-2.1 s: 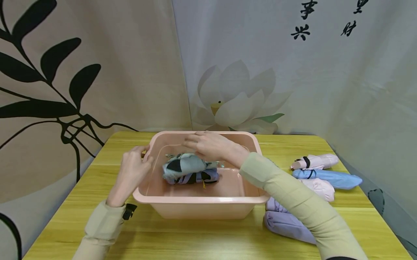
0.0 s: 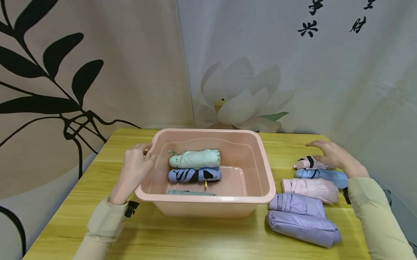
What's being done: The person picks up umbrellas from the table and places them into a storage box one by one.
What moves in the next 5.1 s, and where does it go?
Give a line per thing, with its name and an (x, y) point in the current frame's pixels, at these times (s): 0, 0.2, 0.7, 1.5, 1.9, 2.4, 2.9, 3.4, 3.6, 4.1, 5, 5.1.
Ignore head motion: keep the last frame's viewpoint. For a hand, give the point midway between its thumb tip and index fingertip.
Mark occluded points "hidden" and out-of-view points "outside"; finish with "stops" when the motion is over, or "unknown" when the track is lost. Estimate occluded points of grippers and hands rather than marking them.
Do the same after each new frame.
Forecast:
pink and black folded umbrella: (315, 162) (315, 162) (315, 162) (313, 161) (313, 161) (312, 160) (311, 157) (307, 149) (304, 146) (292, 136) (269, 123) (265, 122)
right hand: (305, 151) (305, 157) (305, 161) (303, 161) (303, 161) (303, 160) (301, 157) (297, 148) (295, 144) (285, 134) (265, 121) (261, 120)

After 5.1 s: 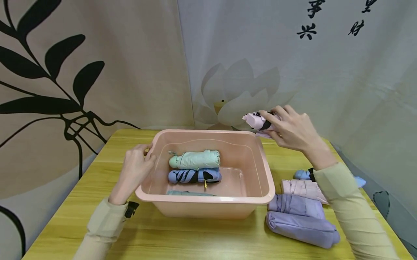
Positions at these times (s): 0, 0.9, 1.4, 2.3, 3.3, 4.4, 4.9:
pink and black folded umbrella: (265, 122) (220, 124) (199, 136) (194, 148) (196, 151) (198, 185) (198, 185)
right hand: (261, 121) (216, 125) (192, 137) (185, 146) (185, 148) (208, 123) (251, 127)

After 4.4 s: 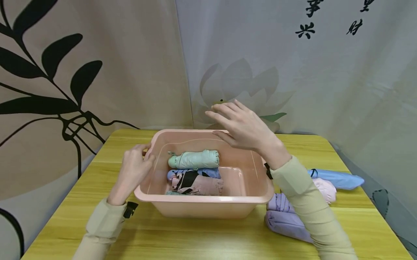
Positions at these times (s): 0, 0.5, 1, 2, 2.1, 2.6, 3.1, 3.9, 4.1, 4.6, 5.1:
light blue folded umbrella: (332, 179) (332, 179) (332, 179) (332, 179) (332, 179) (323, 176) (323, 176) (321, 172) (319, 169) (311, 161) (303, 151)
right hand: (207, 123) (250, 126) (289, 138) (302, 170) (302, 170) (299, 171) (294, 170) (292, 165) (291, 162) (286, 155) (283, 147)

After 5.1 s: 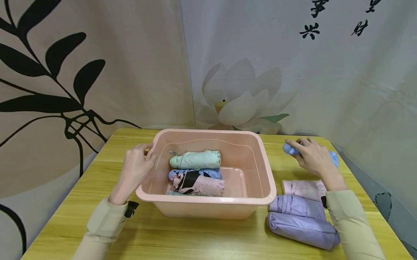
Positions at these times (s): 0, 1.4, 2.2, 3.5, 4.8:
light blue folded umbrella: (311, 154) (302, 136) (294, 129) (234, 135) (208, 156)
right hand: (285, 148) (278, 130) (271, 125) (212, 132) (176, 160)

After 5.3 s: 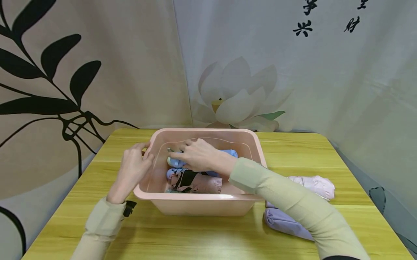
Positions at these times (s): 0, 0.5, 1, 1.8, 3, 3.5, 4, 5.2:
light blue folded umbrella: (204, 159) (200, 172) stops
pale pink folded umbrella with square handle: (311, 187) (311, 187) (311, 187) (311, 187) (311, 187) (311, 187) (299, 181) (300, 178)
right hand: (172, 161) (170, 165) (168, 159) (183, 147) (274, 155) (290, 178) stops

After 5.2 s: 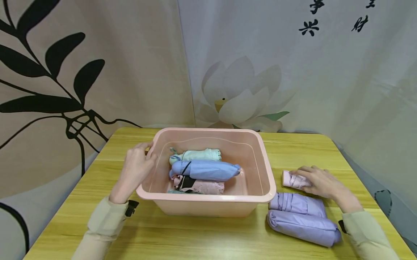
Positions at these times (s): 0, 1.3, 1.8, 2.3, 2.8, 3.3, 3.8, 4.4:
pale pink folded umbrella with square handle: (309, 183) (303, 148) (292, 138) (268, 130) (244, 126) (216, 126) (199, 138) (200, 146)
right hand: (292, 180) (290, 149) (279, 139) (255, 132) (230, 128) (201, 129) (182, 141) (182, 148)

